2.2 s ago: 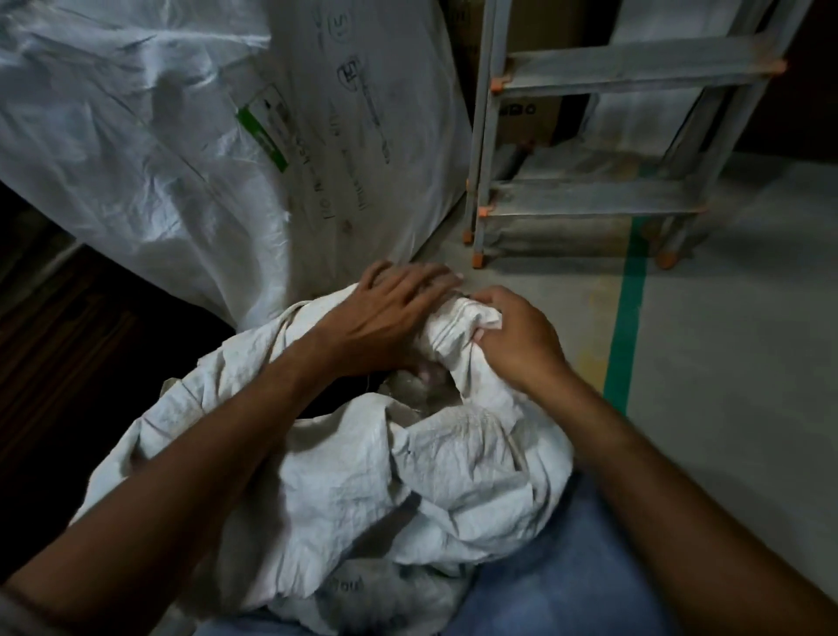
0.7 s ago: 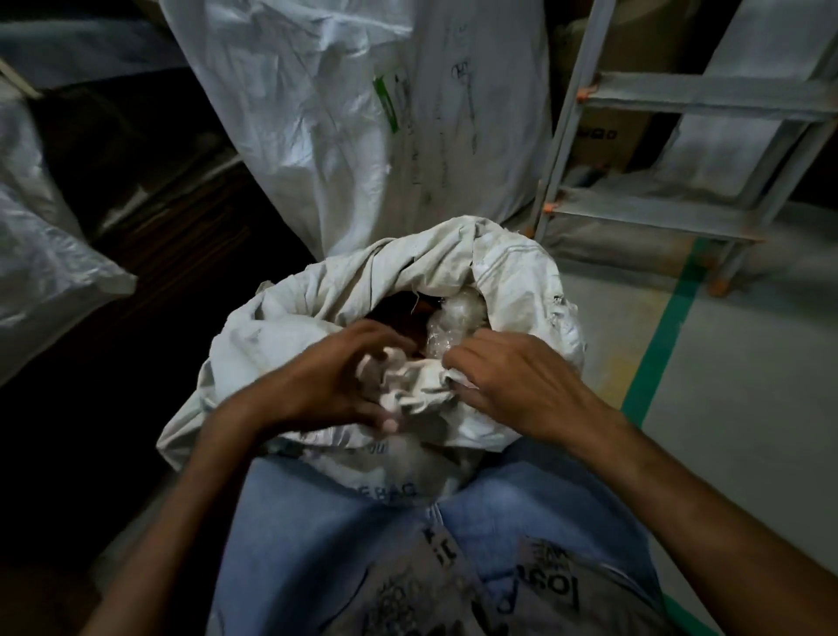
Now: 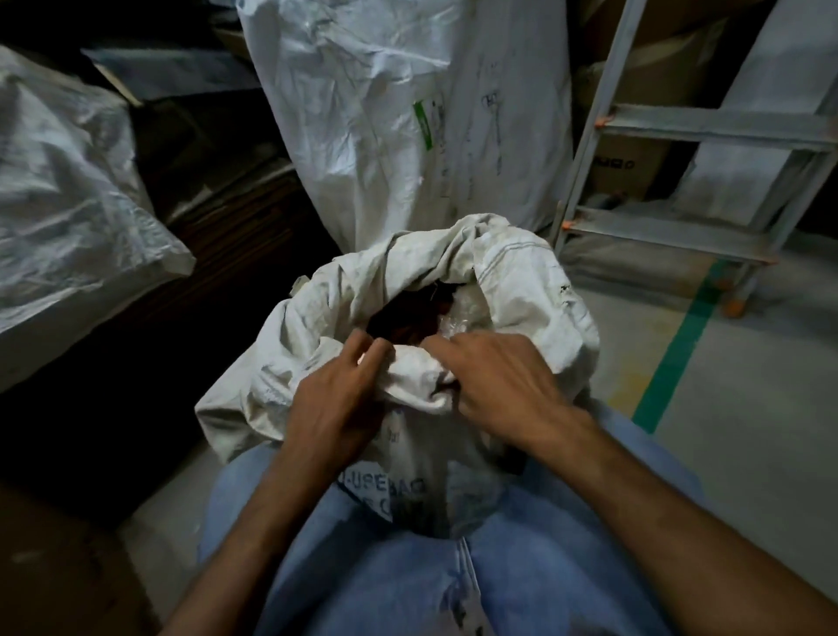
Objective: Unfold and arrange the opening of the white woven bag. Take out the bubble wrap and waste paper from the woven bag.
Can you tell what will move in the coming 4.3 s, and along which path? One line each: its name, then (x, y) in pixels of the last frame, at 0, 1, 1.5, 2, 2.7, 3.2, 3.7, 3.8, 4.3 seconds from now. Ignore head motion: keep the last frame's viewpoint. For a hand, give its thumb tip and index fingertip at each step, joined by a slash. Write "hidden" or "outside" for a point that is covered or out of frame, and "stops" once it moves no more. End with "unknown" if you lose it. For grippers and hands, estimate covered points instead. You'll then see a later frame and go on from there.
white woven bag: (409, 378) (386, 401) (370, 418) (357, 418) (356, 385) (371, 375) (385, 373) (387, 363) (398, 366)
left hand: (391, 407)/(387, 364) (354, 410)/(361, 383) (269, 340)/(264, 359) (185, 293)/(221, 293) (305, 272)/(289, 245) (339, 283)/(321, 242) (346, 260)/(337, 264) (357, 275)/(347, 247) (380, 251)/(378, 249)
right hand: (457, 381)/(432, 346) (422, 411)/(400, 395) (411, 421)/(382, 393) (303, 344)/(266, 296) (300, 242)/(314, 234) (343, 259)/(353, 261) (374, 261)/(392, 250) (379, 231)/(401, 249) (404, 266)/(422, 240)

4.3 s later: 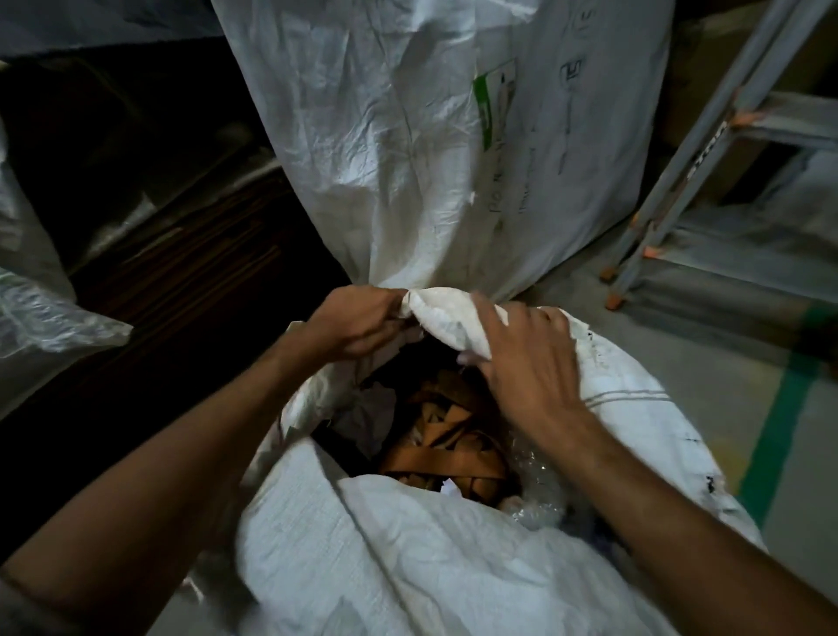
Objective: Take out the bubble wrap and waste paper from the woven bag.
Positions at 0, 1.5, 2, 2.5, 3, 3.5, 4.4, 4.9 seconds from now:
white woven bag: (452, 518) (495, 486) (493, 473) (489, 545) (490, 573) outside outside outside
left hand: (419, 322)/(411, 307) (561, 334)/(540, 319) (586, 326)/(553, 307) (606, 583)/(567, 504) outside/(548, 588) (441, 632)/(471, 588) outside/(639, 581) outside/(660, 531)
right hand: (458, 351)/(482, 305) (598, 325)/(590, 363) (633, 374)/(633, 394) (635, 505)/(591, 467) (619, 621)/(612, 601) (597, 635)/(573, 544) (699, 539)/(750, 490) (721, 505)/(699, 485)

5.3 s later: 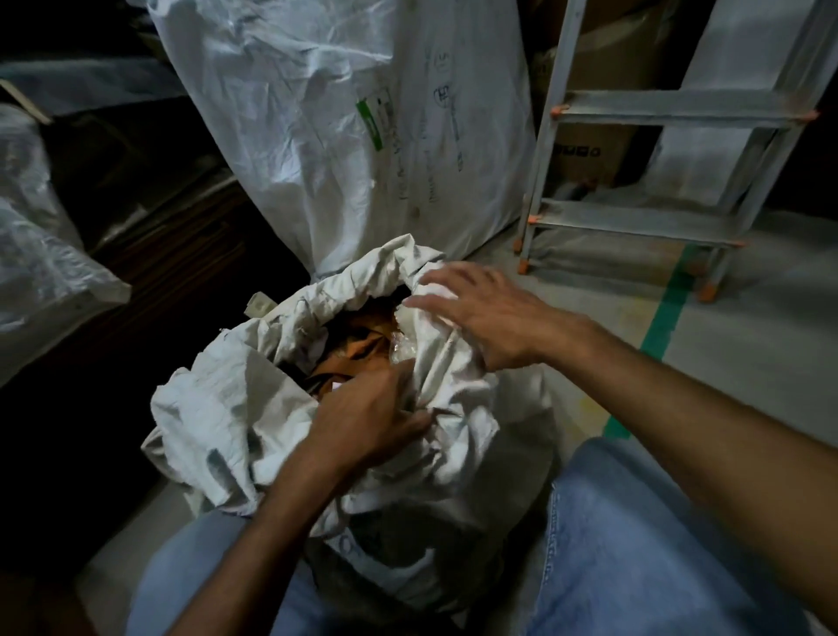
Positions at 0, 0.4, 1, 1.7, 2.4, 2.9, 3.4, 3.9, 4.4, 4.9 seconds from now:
white woven bag: (360, 433) (354, 430) (351, 434) (349, 437) (352, 447) (344, 458) (337, 452) (340, 449) (319, 443) (333, 455)
left hand: (437, 404)/(413, 390) (446, 394)/(400, 358) (426, 435)/(422, 385) (391, 454)/(393, 430) (324, 460)/(330, 438) (304, 483)/(332, 411) (293, 441)/(289, 432) (275, 490)/(309, 425) (246, 426)/(240, 416) (259, 395)/(225, 372)
right hand: (481, 355)/(419, 305) (442, 318)/(443, 316) (457, 368)/(436, 353) (438, 439)/(413, 384) (407, 460)/(395, 397) (400, 446)/(381, 439) (340, 508)/(343, 424) (360, 492)/(343, 472) (296, 478)/(315, 454) (345, 519)/(311, 494)

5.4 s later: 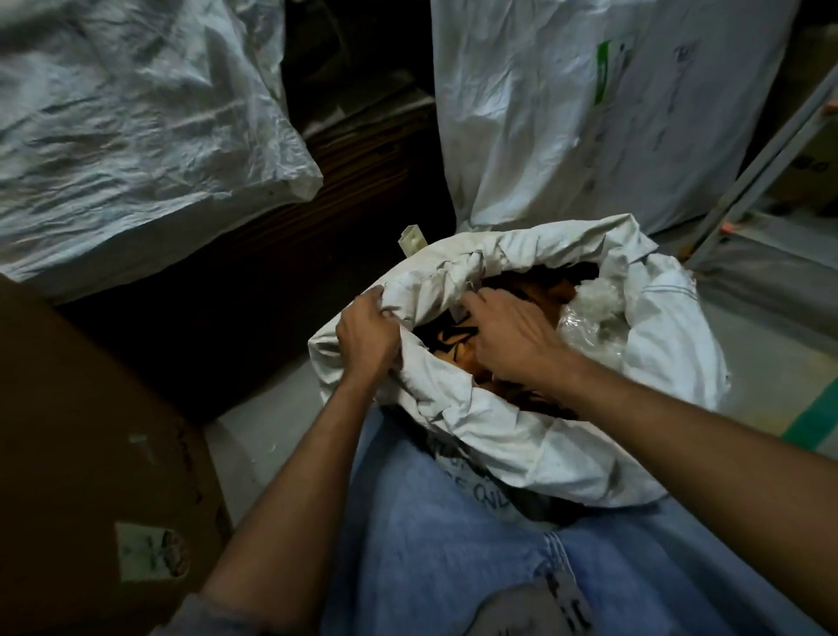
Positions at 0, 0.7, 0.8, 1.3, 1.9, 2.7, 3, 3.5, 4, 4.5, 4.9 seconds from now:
white woven bag: (498, 413) (499, 388) (503, 385) (506, 391) (503, 383) (497, 382) (491, 384) (491, 389) (518, 358) (508, 385) (501, 409)
left hand: (384, 316)/(383, 288) (414, 310)/(380, 275) (416, 298)/(373, 266) (395, 277)/(373, 283) (419, 268)/(407, 252) (428, 227)/(409, 247) (461, 234)/(444, 237) (475, 236)/(459, 243) (503, 374)/(510, 337) (460, 411)/(477, 349) (430, 399)/(453, 382)
right hand: (471, 332)/(464, 303) (429, 280)/(418, 281) (434, 271)/(417, 273) (450, 296)/(435, 257) (438, 269)/(424, 243) (474, 244)/(487, 214) (493, 221)/(510, 226) (532, 220)/(557, 238) (553, 278)/(555, 265) (546, 403)/(539, 368) (511, 466)/(507, 388)

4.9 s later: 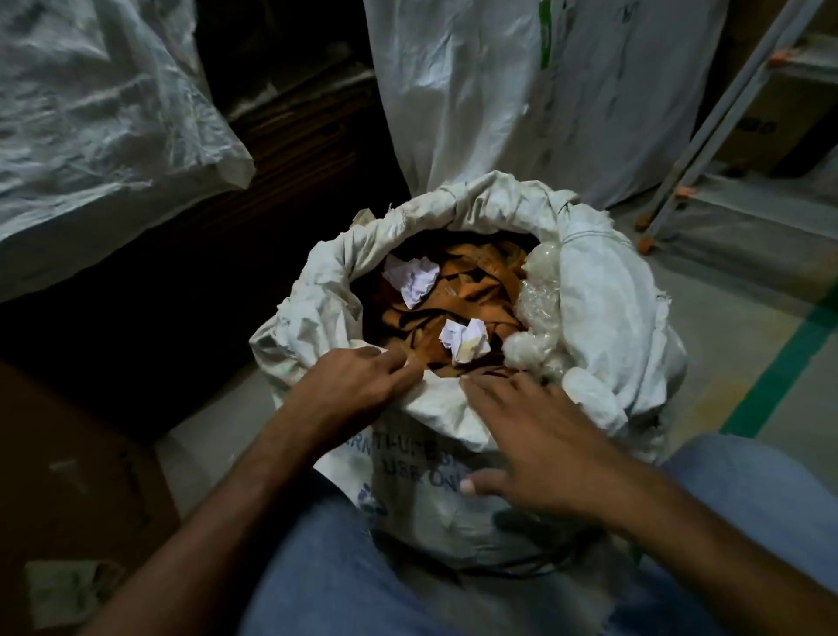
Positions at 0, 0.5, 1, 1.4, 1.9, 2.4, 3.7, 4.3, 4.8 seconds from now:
white woven bag: (458, 393) (467, 399) (467, 397) (465, 394) (464, 397) (463, 399) (477, 400) (474, 391) (468, 389)
left hand: (384, 390)/(405, 370) (443, 356)/(413, 337) (350, 319)/(318, 323) (371, 341)/(327, 295) (385, 384)/(409, 350) (388, 435)/(412, 370) (619, 420)/(619, 368) (729, 381)/(625, 322) (649, 384)/(615, 346)
right hand: (470, 454)/(463, 370) (509, 442)/(494, 418) (447, 441)/(431, 380) (435, 435)/(426, 373) (449, 455)/(431, 390) (462, 449)/(449, 417) (646, 299)/(678, 267) (660, 300)/(668, 295) (600, 238)/(611, 234)

